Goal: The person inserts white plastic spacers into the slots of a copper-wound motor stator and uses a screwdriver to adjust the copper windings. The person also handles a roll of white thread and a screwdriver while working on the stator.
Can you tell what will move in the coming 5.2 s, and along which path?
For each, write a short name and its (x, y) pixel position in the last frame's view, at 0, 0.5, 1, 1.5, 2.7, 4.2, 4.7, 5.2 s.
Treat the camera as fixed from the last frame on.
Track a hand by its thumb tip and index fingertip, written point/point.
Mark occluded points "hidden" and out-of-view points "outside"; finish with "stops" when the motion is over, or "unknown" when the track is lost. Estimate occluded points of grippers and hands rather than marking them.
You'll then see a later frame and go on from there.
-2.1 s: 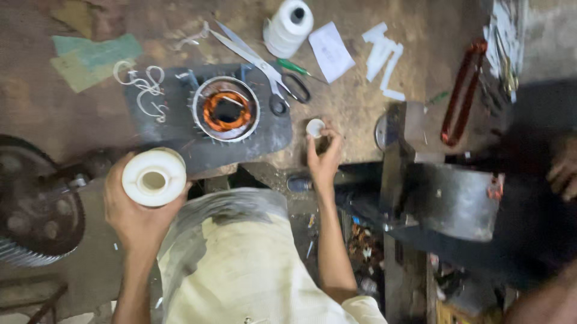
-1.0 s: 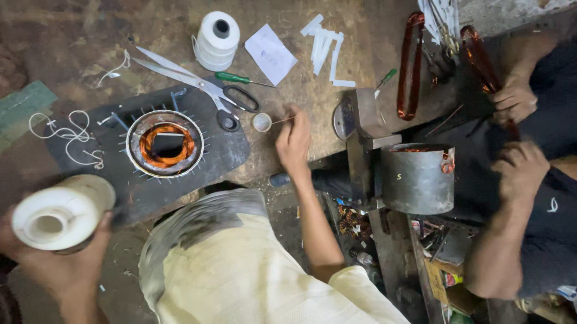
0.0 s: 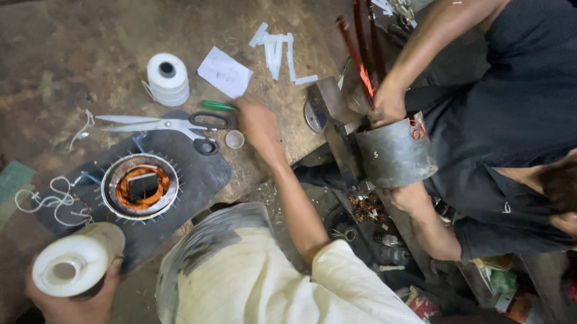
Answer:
white plastic bottle: (78, 261) (75, 264) (103, 227) (101, 232) (37, 316) outside outside outside
long green-handled screwdriver: (224, 107) (302, 59) (342, 31) hidden outside (100, 304) (205, 263) (225, 226)
left hand: (121, 263)/(43, 261) (120, 248)/(68, 243) (291, 119)/(294, 98) (390, 28)/(394, 27) (83, 308)/outside (54, 318)/outside (47, 323)/outside (126, 282)/(89, 272)
right hand: (242, 112)/(237, 103) (301, 77)/(303, 64) (339, 40)/(339, 39) (361, 30)/(372, 26) outside (131, 296)/(126, 275) (247, 262)/(235, 244) (254, 225)/(247, 214)

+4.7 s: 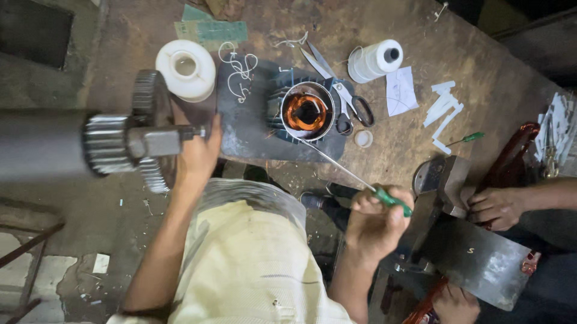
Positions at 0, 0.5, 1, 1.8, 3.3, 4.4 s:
long green-handled screwdriver: (365, 184) (350, 182) (329, 179) (333, 172) (320, 166) (361, 192)
thin copper lead wire: hidden (269, 167) (283, 137) (284, 134) (282, 132) hidden
left hand: (217, 115)/(177, 94) (278, 144)/(270, 114) (277, 146)/(275, 137) (273, 145)/(270, 136) (268, 151)/(274, 133) (281, 166)/(295, 141)
right hand: (396, 212)/(393, 193) (376, 200)/(371, 188) (352, 195)/(349, 185) (353, 188)/(351, 179) (331, 185)/(335, 169) (363, 205)/(371, 194)

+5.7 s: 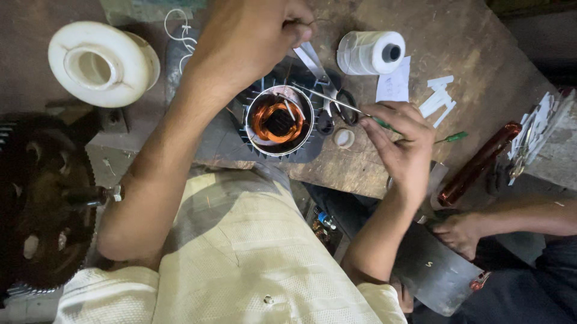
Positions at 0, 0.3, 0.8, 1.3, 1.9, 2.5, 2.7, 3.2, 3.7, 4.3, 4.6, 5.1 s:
long green-handled screwdriver: (350, 107) (329, 90) (326, 91) (327, 78) (347, 94) (337, 95) (323, 93) (331, 101) (342, 87) (389, 121) (407, 126) (396, 143)
thin copper lead wire: (290, 67) (292, 64) (292, 63) (291, 66) (294, 68) (294, 68) (292, 68) (291, 68) (290, 65) (331, 122) (352, 152) (348, 155)
left hand: (309, 31)/(305, 22) (312, 23)/(309, 22) (311, 18)/(307, 20) (312, 17)/(308, 24) (318, 17)/(315, 21) (319, 17)/(315, 23) (320, 14)/(318, 18) (316, 13)/(310, 13) (313, 14)/(307, 9) (283, 126)/(313, 97) (305, 135)/(318, 122) (315, 125)/(320, 124)
right hand: (365, 122)/(369, 104) (342, 107)/(347, 90) (342, 100)/(345, 87) (343, 93)/(346, 79) (358, 102)/(362, 93) (350, 106)/(355, 97) (341, 105)/(344, 93) (344, 108)/(347, 96) (358, 101)/(363, 91) (394, 133)/(402, 125) (406, 137)/(416, 132) (395, 155)/(405, 149)

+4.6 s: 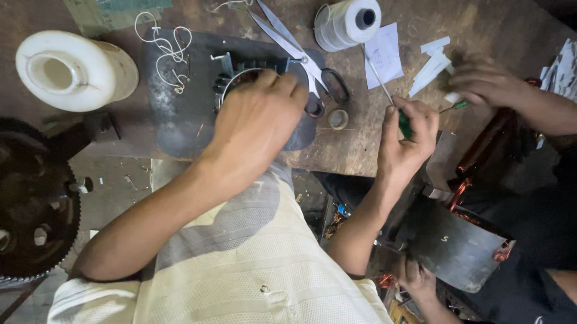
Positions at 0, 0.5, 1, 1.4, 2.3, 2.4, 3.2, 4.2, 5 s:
long green-handled screwdriver: (389, 96) (381, 117) (357, 129) (340, 133) (333, 133) (334, 132) (331, 131) (344, 136) (332, 138)
thin copper lead wire: (329, 129) (331, 135) (340, 75) (348, 65) (353, 62) stops
left hand: (279, 119)/(290, 104) (291, 109)/(298, 107) (334, 77)/(332, 73) (339, 67)/(336, 67) (348, 54)/(341, 60) (346, 54)/(344, 56) (349, 53)/(344, 58) (347, 55)/(347, 55) (344, 58)/(352, 51)
right hand: (390, 109)/(398, 101) (382, 129)/(391, 121) (364, 142)/(370, 134) (347, 145)/(352, 135) (337, 141)/(342, 132) (340, 141)/(344, 132) (339, 141)/(343, 133) (348, 143)/(354, 136) (333, 147)/(338, 139)

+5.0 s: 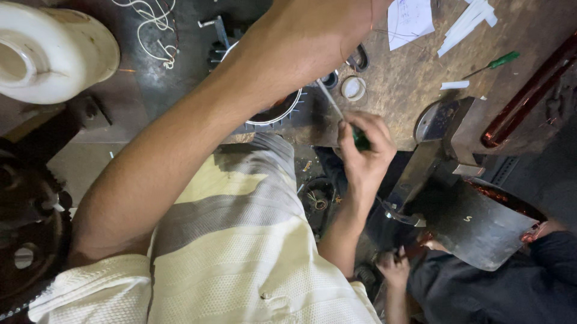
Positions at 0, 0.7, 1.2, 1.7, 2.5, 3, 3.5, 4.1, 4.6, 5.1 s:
long green-handled screwdriver: (341, 115) (334, 104) (339, 101) (327, 101) (334, 119) (331, 111) (331, 102) (554, 180) (473, 154) (502, 152)
left hand: (360, 15)/(371, 5) (359, 3)/(351, 2) (382, 5)/(373, 15) (372, 7)/(375, 9) (368, 6)/(375, 3) (372, 6)/(368, 6) (356, 8)/outside (226, 177)/(270, 151) (199, 48)/(227, 18) (228, 19)/(257, 2)
right hand: (342, 126)/(348, 117) (344, 111)/(350, 104) (347, 121)/(352, 116) (334, 118)/(340, 107) (340, 128)/(344, 117) (342, 129)/(348, 119) (344, 121)/(349, 116) (477, 200)/(538, 189) (488, 208)/(545, 211) (539, 214)/(552, 196)

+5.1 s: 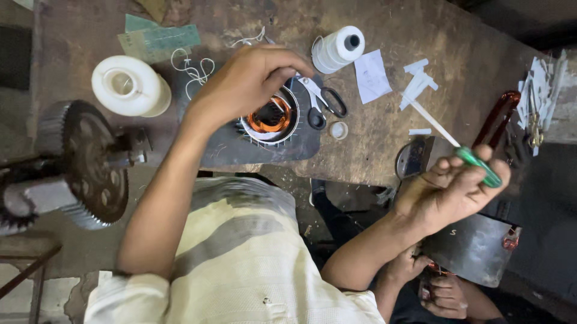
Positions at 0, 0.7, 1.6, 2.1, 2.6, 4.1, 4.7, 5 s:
white plastic bottle: (131, 86) (131, 86) (131, 86) (136, 92) (144, 96) (157, 91) (136, 85) (136, 85)
long green-handled screwdriver: (453, 141) (469, 123) (418, 139) (167, 99) (212, 152) (225, 88) (357, 111) (390, 180)
left hand: (290, 75)/(305, 67) (256, 72)/(265, 63) (187, 164)/(172, 135) (161, 103)/(78, 89) (162, 98)/(93, 86) (187, 110)/(112, 84) (186, 152)/(137, 132) (239, 187)/(237, 168)
right hand: (485, 173)/(491, 163) (504, 164)/(507, 146) (458, 163)/(489, 138) (203, 110)/(216, 82) (235, 175)/(250, 153) (265, 91)/(272, 72) (392, 124)/(392, 112) (410, 188)/(413, 177)

